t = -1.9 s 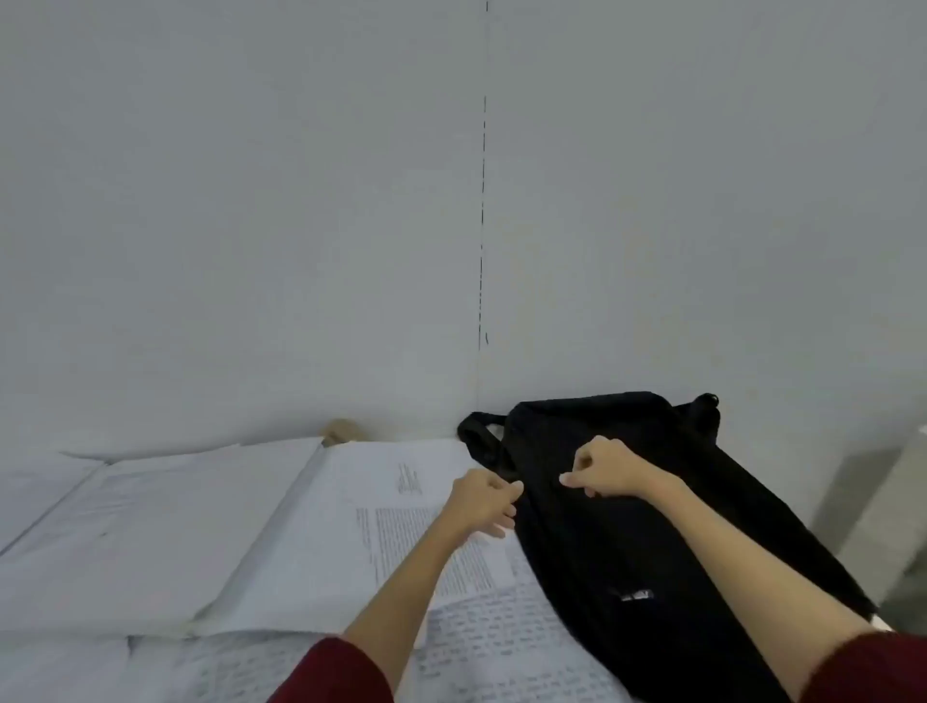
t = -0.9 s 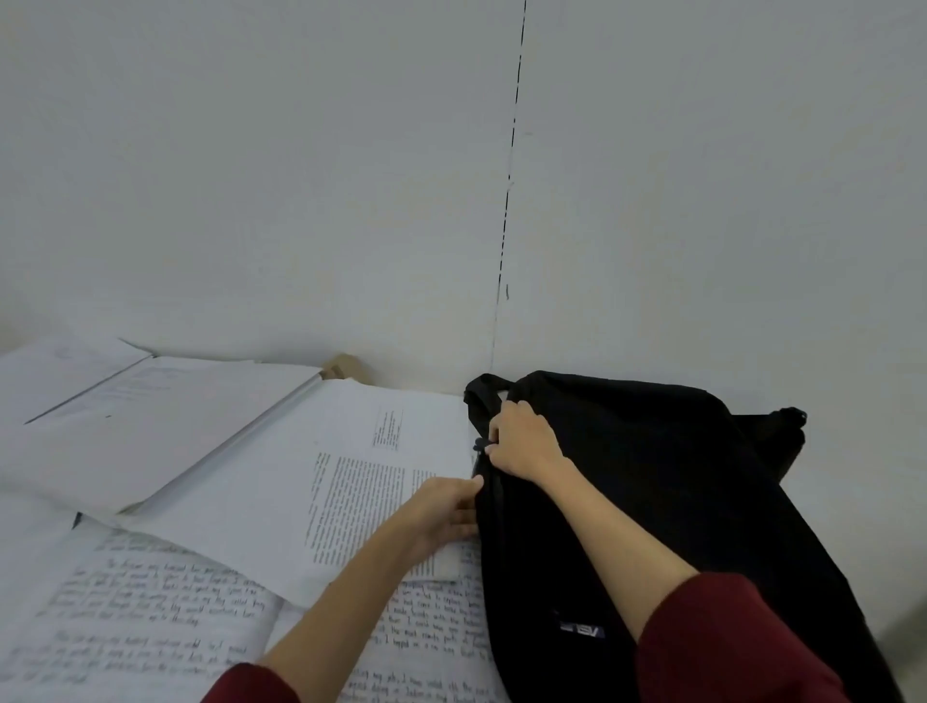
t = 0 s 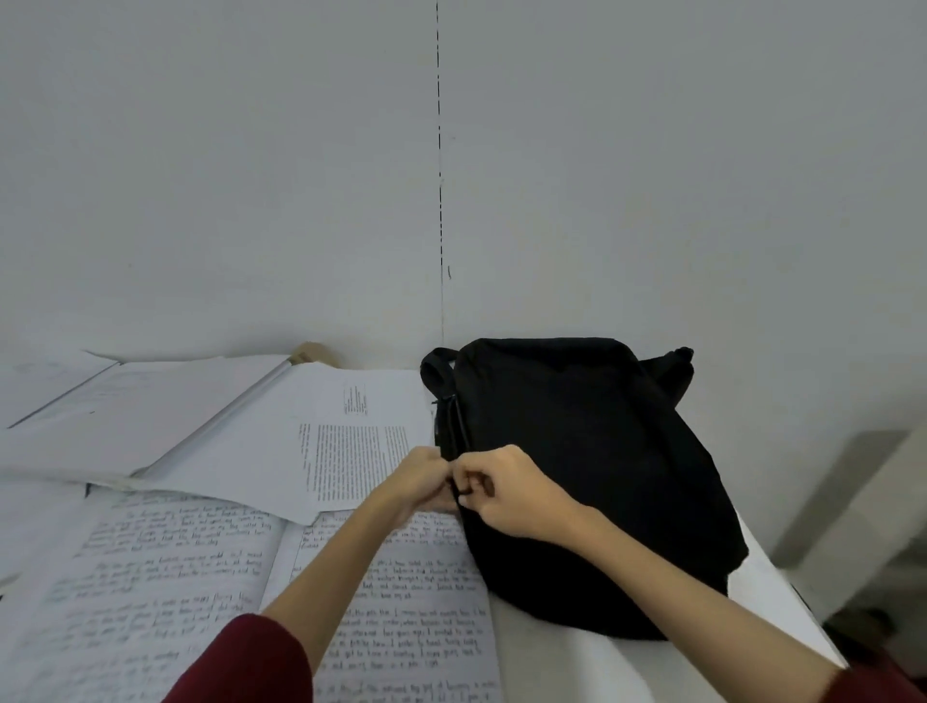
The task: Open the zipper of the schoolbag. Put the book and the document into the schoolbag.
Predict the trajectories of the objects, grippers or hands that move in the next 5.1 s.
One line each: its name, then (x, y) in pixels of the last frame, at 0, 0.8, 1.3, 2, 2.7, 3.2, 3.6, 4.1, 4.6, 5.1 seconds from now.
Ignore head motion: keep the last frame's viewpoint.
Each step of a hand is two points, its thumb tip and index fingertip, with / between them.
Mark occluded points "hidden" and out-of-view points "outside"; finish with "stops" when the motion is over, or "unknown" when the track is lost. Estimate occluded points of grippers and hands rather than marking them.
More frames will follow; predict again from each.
black schoolbag: (587, 471) (563, 486) (589, 479) (586, 483) (585, 493) (473, 428) stops
green Buku Nota notebook: (210, 423) (210, 423) (210, 423) (210, 423) (210, 423) (210, 423) (210, 423) (203, 419) (214, 399) (163, 413)
printed paper document: (355, 446) (355, 446) (355, 446) (355, 446) (355, 446) (355, 446) (355, 446) (355, 446) (329, 445) (232, 453)
left hand: (461, 468)/(461, 476) (460, 529)/(476, 543) (734, 578)/(717, 557) (717, 498)/(691, 491) (654, 435)/(659, 439) (441, 426)/(446, 429) (83, 454)/(57, 461) (74, 417)/(67, 416) (117, 357)/(109, 334) (43, 374)/(34, 350)
right hand: (469, 492)/(468, 497) (650, 584)/(665, 597) (749, 550)/(757, 565) (722, 464)/(728, 471) (657, 379)/(659, 386) (463, 430)/(466, 441) (204, 434)/(214, 434) (188, 428)/(208, 416) (301, 433)/(341, 421) (214, 439)/(261, 408)

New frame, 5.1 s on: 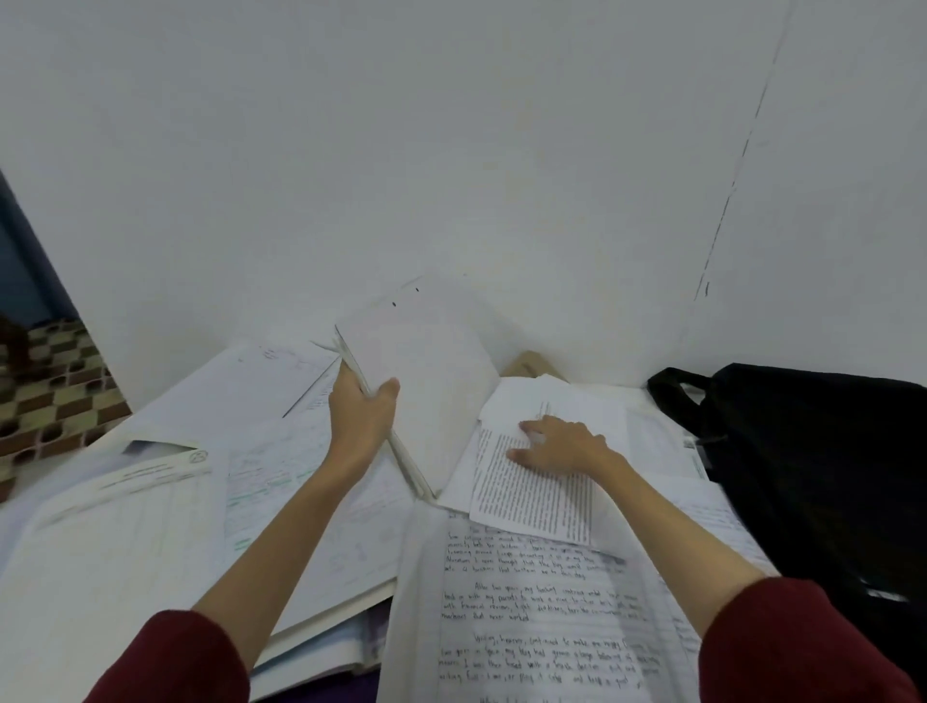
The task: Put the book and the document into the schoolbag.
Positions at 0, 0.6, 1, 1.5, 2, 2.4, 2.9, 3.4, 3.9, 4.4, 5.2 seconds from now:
black schoolbag: (833, 486) (833, 486) (833, 486) (833, 486) (833, 486) (833, 486) (833, 486) (911, 527) (921, 560) outside outside
green Buku Nota notebook: (456, 420) (456, 416) (530, 438) (532, 452) (533, 301) (516, 326) (719, 334) outside outside outside (873, 494)
printed paper document: (539, 471) (531, 469) (571, 514) hidden hidden hidden hidden hidden hidden hidden hidden
left hand: (395, 378)/(377, 352) (428, 378)/(416, 344) (576, 477)/(582, 450) (499, 419)/(482, 422) (489, 290)/(480, 284) (489, 342)/(475, 344) (682, 334)/(664, 336) outside (843, 415)/(866, 447) outside outside
right hand: (505, 452)/(524, 421) (499, 421)/(500, 408) (611, 399)/(611, 419) (598, 417)/(618, 427) (582, 275)/(584, 280) (553, 335)/(557, 329) (802, 337)/(784, 324) outside outside outside (902, 551)/(879, 512)

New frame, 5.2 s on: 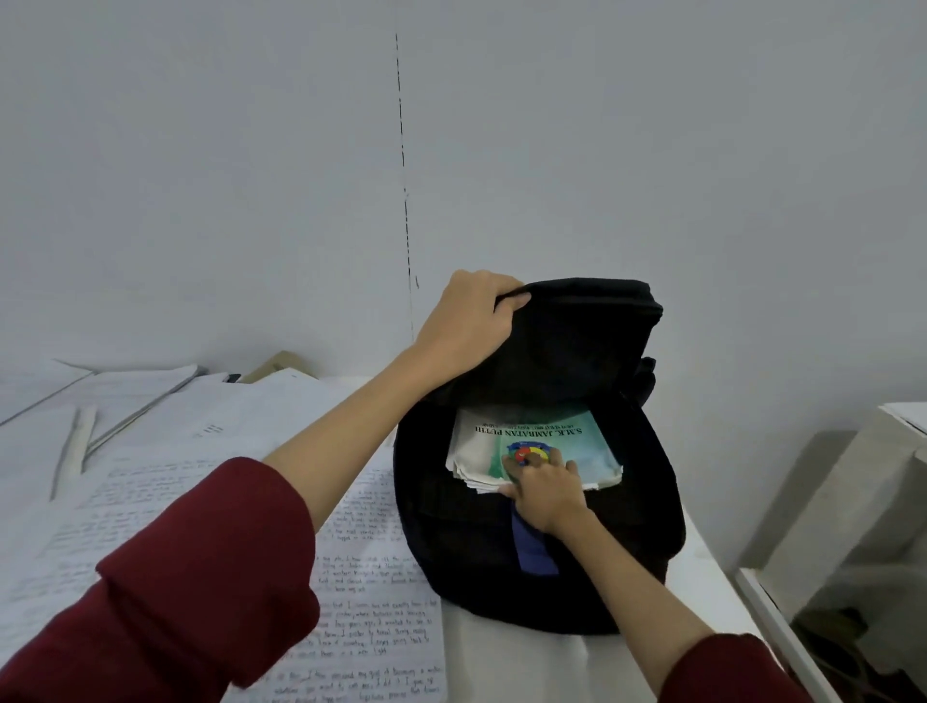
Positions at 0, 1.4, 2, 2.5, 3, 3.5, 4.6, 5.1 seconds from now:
black schoolbag: (539, 442) (460, 478) (460, 478) (460, 478) (460, 478) (460, 478) (511, 463) (530, 450)
green Buku Nota notebook: (533, 442) hidden hidden hidden hidden hidden hidden (477, 466)
green Buku Nota notebook: (290, 580) (249, 572) (15, 582) (224, 549) (204, 445) (229, 381) (698, 409) (651, 433)
left hand: (516, 289)/(503, 318) (11, 601)/outside outside (178, 512)/(164, 490) (122, 393)/(121, 386) (179, 394)/(177, 381) (545, 530)/(539, 499) (466, 307)/(460, 336)
right hand: (505, 483)/(508, 454) (182, 558)/(213, 541) (127, 436)/(117, 470) (307, 537)/(319, 534) (303, 449)/(323, 441) (253, 415)/(305, 378) (738, 408)/(740, 386) (665, 434)/(668, 413)

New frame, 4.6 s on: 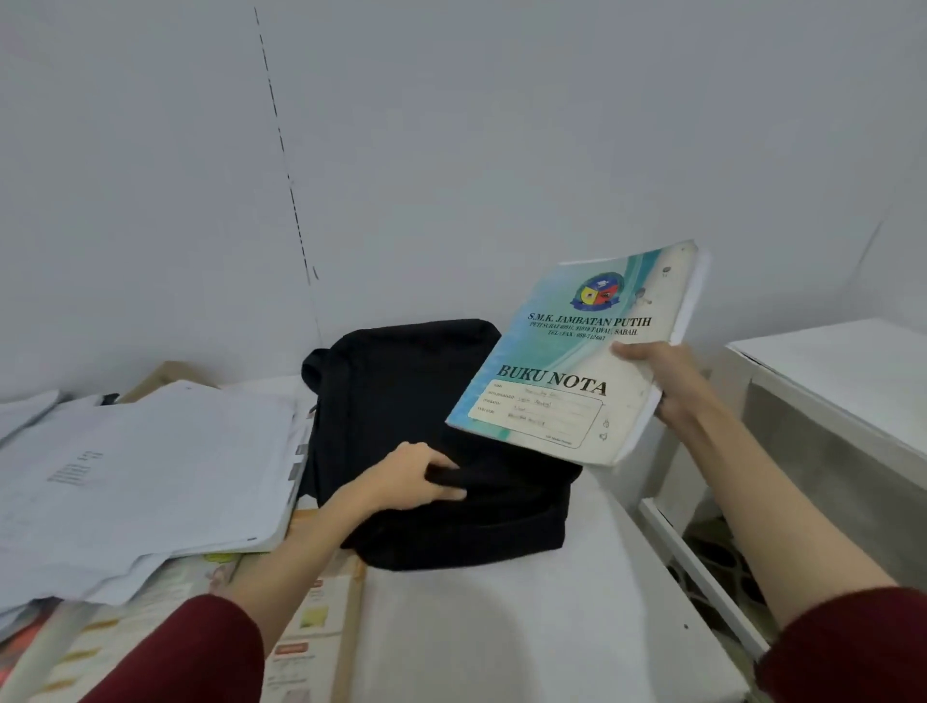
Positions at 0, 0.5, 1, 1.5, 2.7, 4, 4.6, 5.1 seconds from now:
black schoolbag: (427, 435) (447, 419) (444, 402) (443, 387) (427, 379) (69, 411) stops
green Buku Nota notebook: (579, 359) (548, 387) (481, 423) (465, 410) (434, 403) hidden hidden hidden
left hand: (464, 491)/(458, 465) (365, 290)/(362, 320) (406, 263)/(384, 290) (445, 209)/(424, 241) (436, 215)/(405, 240) outside outside outside
right hand: (610, 354)/(611, 336) (559, 387)/(561, 369) (471, 411)/(468, 426) (540, 390)/(554, 382) (436, 448)/(447, 407) outside outside outside

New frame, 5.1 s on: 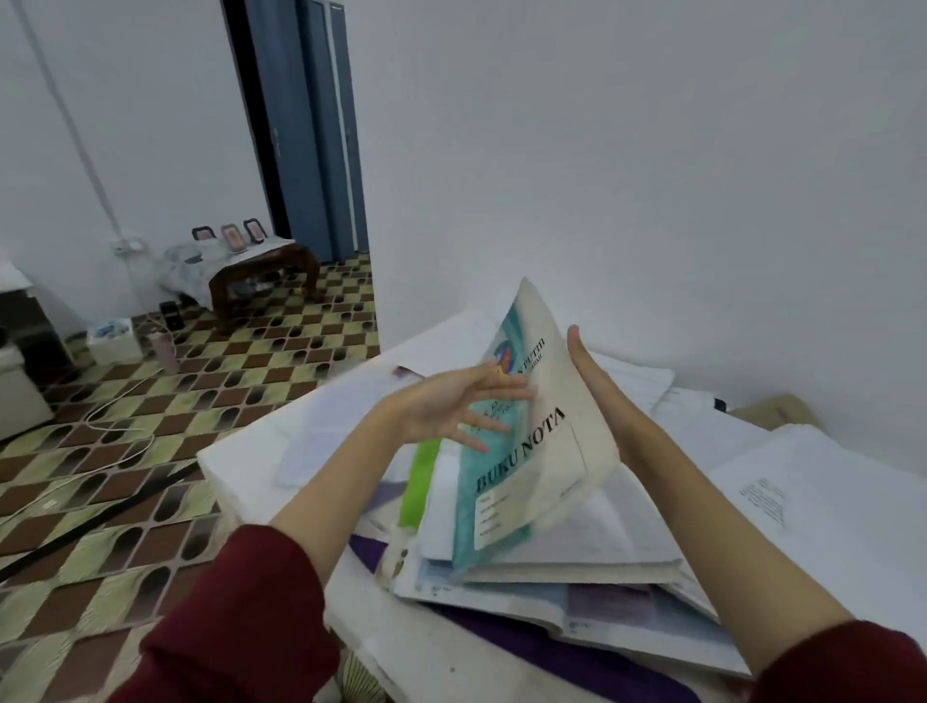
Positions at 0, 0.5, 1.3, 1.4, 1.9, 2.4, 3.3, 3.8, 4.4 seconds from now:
green Buku Nota notebook: (529, 457) (559, 474) (740, 339) (736, 340) (734, 337) outside hidden outside outside
left hand: (501, 364)/(526, 385) (507, 408)/(504, 406) (687, 334)/(680, 337) (685, 344)/(676, 345) (683, 333)/(662, 353) outside outside outside outside
right hand: (564, 331)/(525, 365) (604, 440)/(622, 446) (830, 325)/(820, 327) (822, 322)/(824, 324) (806, 357)/(832, 353) outside unknown

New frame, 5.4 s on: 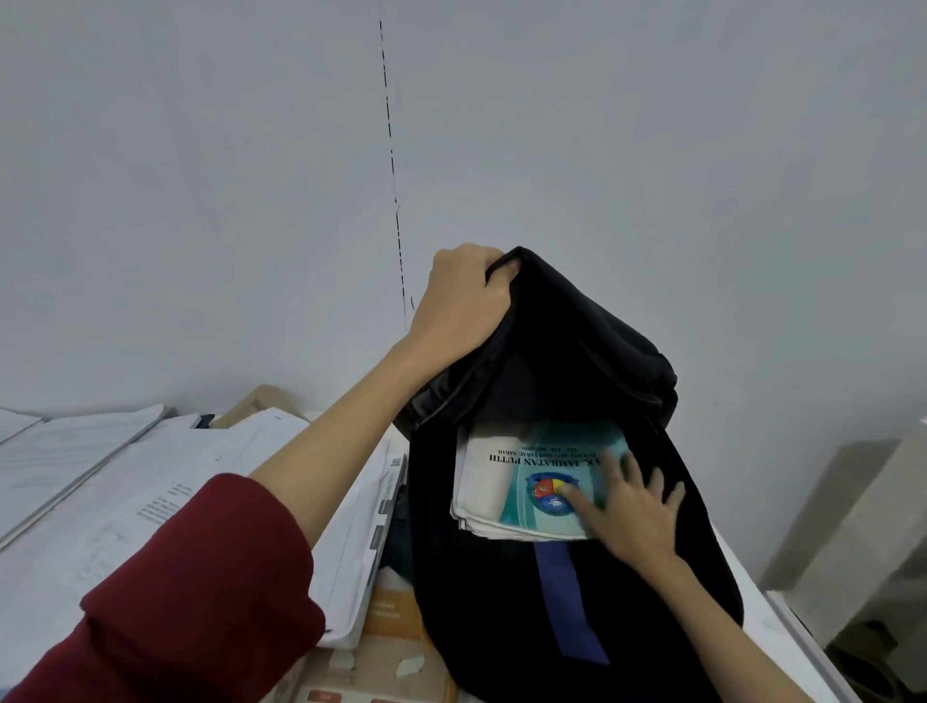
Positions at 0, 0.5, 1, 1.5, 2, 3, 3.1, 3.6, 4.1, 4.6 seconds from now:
black schoolbag: (558, 478) (566, 488) (579, 516) (395, 410) stops
green Buku Nota notebook: (536, 471) (535, 478) (549, 511) hidden hidden hidden hidden hidden hidden hidden
green Buku Nota notebook: (58, 457) (58, 457) (58, 457) (58, 457) outside outside outside outside outside outside
left hand: (505, 258)/(482, 287) (515, 267)/(491, 298) (457, 374)/(441, 406) (19, 566)/(24, 549) outside outside outside outside outside outside
right hand: (553, 485)/(594, 449) (559, 474)/(581, 474) (491, 476)/(499, 466) (182, 553)/(192, 560) outside (73, 469)/(96, 477) (78, 473)/(104, 473) outside/(68, 332) outside outside

